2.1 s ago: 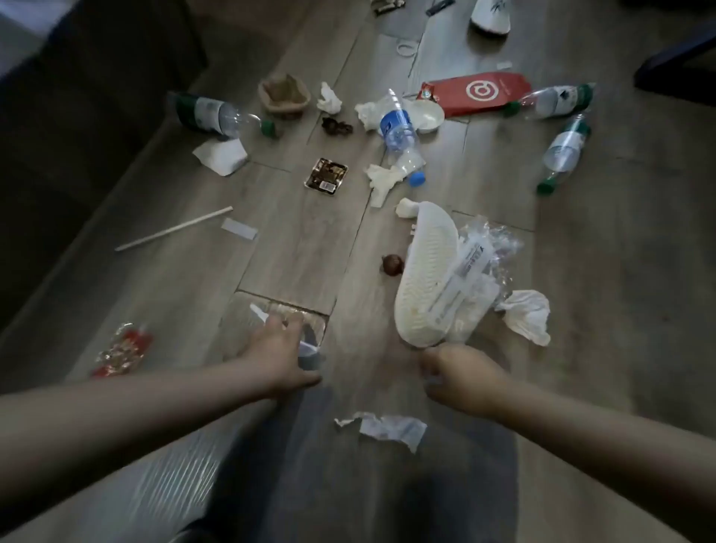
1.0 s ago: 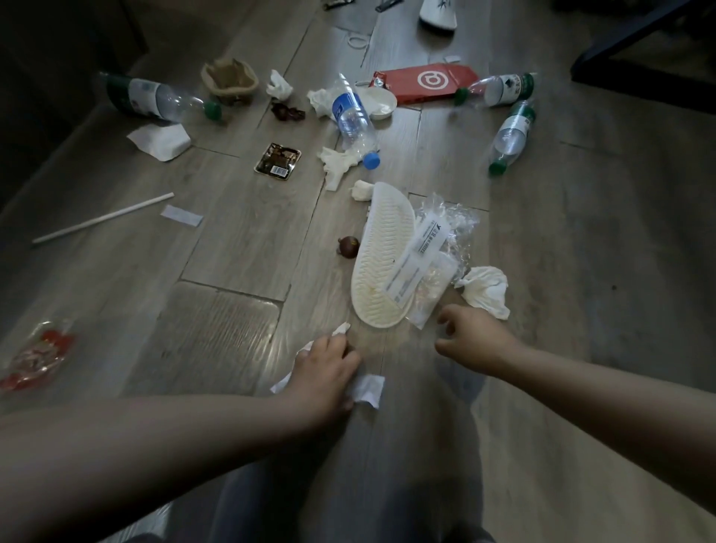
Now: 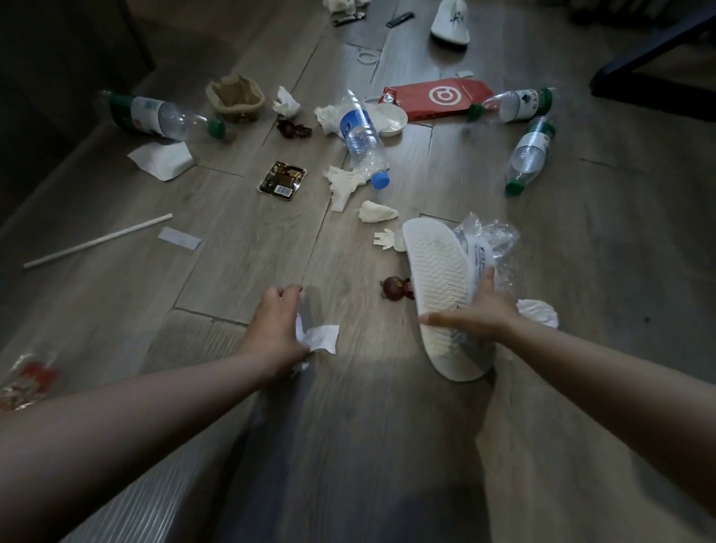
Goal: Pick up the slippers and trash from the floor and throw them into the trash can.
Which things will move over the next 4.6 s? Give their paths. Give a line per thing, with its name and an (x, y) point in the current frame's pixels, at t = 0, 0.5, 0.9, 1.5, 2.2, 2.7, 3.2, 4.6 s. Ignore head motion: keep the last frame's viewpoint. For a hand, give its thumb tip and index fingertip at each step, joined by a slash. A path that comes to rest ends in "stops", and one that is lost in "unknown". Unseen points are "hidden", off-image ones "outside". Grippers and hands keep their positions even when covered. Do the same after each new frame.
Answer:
crumpled white tissue: (300, 334) (310, 337) (324, 332) (387, 319) (360, 309) (351, 338) (320, 287) hidden
torn white paper scrap: (321, 338) (332, 343) (346, 343) (404, 308) (396, 309) (387, 318) (370, 231) hidden
white slipper: (444, 297) (440, 301) (460, 297) (515, 305) (500, 305) (492, 304) (512, 237) hidden
flat clear packaging with white label: (479, 263) (476, 261) (486, 245) hidden hidden hidden hidden hidden
crumpled clear plastic wrap: (493, 245) (491, 243) (508, 254) (466, 266) (456, 263) (454, 264) (464, 235) hidden
small brown toy figure: (396, 288) (396, 288) (396, 288) (396, 288) (404, 288) (387, 290) (359, 214) hidden
small white rabbit figure: (387, 238) (387, 238) (387, 238) (387, 238) (381, 233) (345, 254) hidden hidden
left hand: (313, 341)/(302, 285) (322, 347)/(314, 289) (332, 337)/(329, 284) (398, 293)/(405, 254) (399, 298)/(412, 259) (391, 305)/(387, 285) (363, 234)/(361, 202) unknown
right hand: (414, 319)/(489, 257) (405, 316)/(475, 253) (433, 319)/(490, 259) (487, 319)/(551, 271) (476, 318)/(533, 270) (466, 320)/(528, 266) (479, 246)/(553, 182) unknown

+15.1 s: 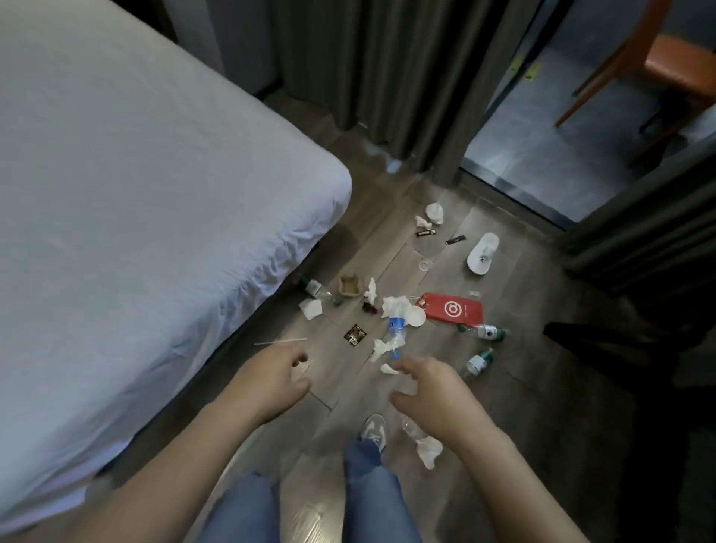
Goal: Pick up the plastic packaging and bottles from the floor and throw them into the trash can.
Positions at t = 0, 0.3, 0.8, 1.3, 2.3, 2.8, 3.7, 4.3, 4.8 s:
clear and red snack wrapper: (250, 394) (250, 394) (250, 394) (254, 390) (284, 374) (307, 369) stops
small white paper strip: (305, 353) (305, 353) (305, 353) (305, 353) (305, 353) (314, 350) (310, 352) (306, 374) (306, 374)
white straw: (281, 341) (281, 341) (281, 341) (281, 341) (281, 341) (281, 341) (281, 341) (281, 341) (302, 338)
left hand: (312, 377)/(311, 355) (311, 357)/(302, 343) (272, 387)/(265, 376) (261, 396)/(250, 382) (287, 383)/(287, 364) (309, 371)/(315, 346) (305, 353)/(303, 351) (306, 365)/(303, 358) (301, 338)/(299, 336)
right hand: (394, 393)/(391, 361) (387, 343)/(380, 326) (323, 361)/(318, 349) (298, 368)/(290, 360) (335, 365)/(328, 354) (341, 361)/(334, 350) (340, 365)/(334, 355) (339, 365)/(333, 354) (344, 360)/(340, 352)

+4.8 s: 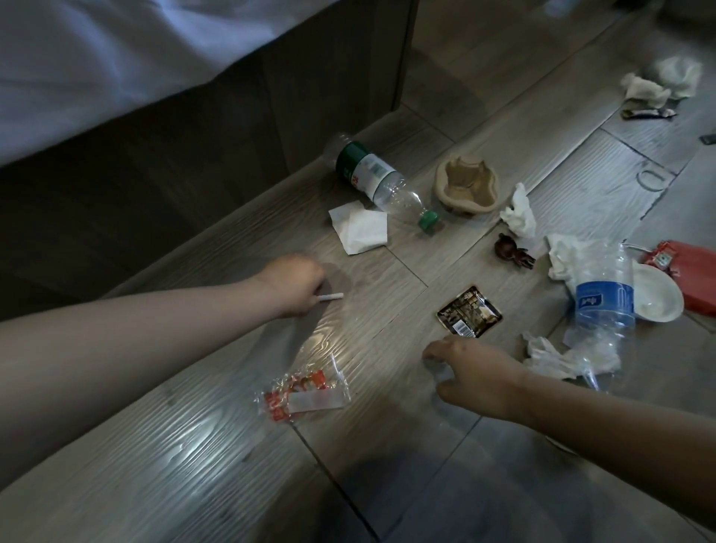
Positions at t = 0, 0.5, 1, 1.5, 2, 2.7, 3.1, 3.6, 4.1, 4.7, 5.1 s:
clear and red snack wrapper: (303, 393) (303, 393) (303, 393) (303, 393) (312, 397) (334, 405) (355, 381) (379, 352) (336, 358) (307, 312) (312, 282)
white straw: (322, 297) (320, 277) (320, 296) (327, 304) (325, 375) (344, 402) (391, 309) (409, 335) (328, 343) (297, 316) (302, 293)
folded white napkin: (359, 228) (367, 227) (317, 268) (312, 308) (306, 369) (325, 397) (371, 310) (388, 321) (339, 309) (299, 277) (300, 258)
black and gold packet: (469, 313) (469, 313) (469, 309) (446, 315) (388, 325) (392, 328) (392, 328) (400, 336) (359, 318) (321, 283) (324, 260)
green-label plastic bottle: (380, 183) (380, 183) (380, 183) (380, 183) (380, 183) (380, 183) (380, 183) (380, 183) (380, 183) (367, 174) (369, 172)
left hand: (319, 293)/(315, 290) (366, 261)/(372, 227) (314, 295)/(313, 277) (311, 319)/(306, 313) (309, 385)/(305, 376) (322, 415)/(336, 369) (380, 334)/(380, 295) (395, 358)/(393, 303) (368, 329)/(348, 313) (332, 290)/(312, 289) (332, 266)/(313, 265)
right hand: (437, 380)/(422, 354) (454, 360)/(437, 334) (449, 359)/(436, 330) (440, 349)/(446, 304) (410, 377)/(401, 337) (433, 382)/(425, 342) (451, 363)/(448, 320) (478, 336)/(479, 297) (428, 258)/(436, 224) (362, 213)/(382, 157) (372, 196)/(389, 152)

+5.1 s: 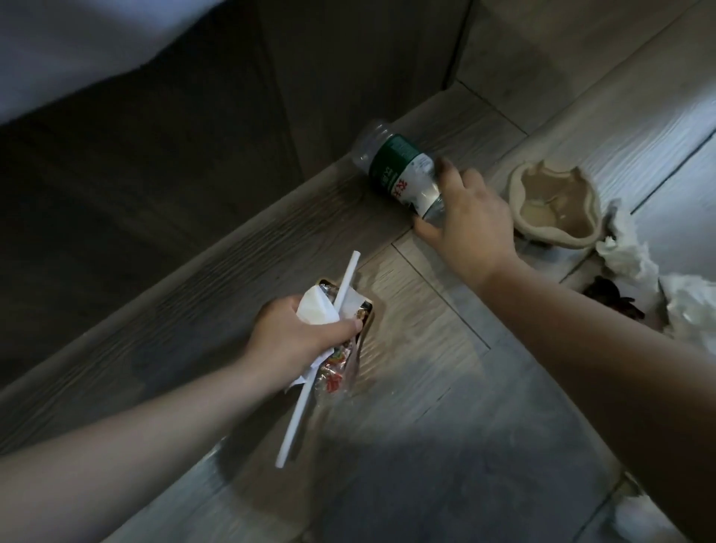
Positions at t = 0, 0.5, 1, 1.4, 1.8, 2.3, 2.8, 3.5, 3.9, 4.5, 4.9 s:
folded white napkin: (317, 308) outside hidden hidden hidden hidden hidden hidden hidden hidden hidden
black and gold packet: (349, 316) outside hidden hidden hidden hidden hidden hidden hidden hidden hidden
green-label plastic bottle: (412, 179) (707, 346) hidden hidden hidden hidden hidden hidden hidden hidden hidden
right hand: (415, 215)/(443, 153) (698, 470)/(712, 350) unknown

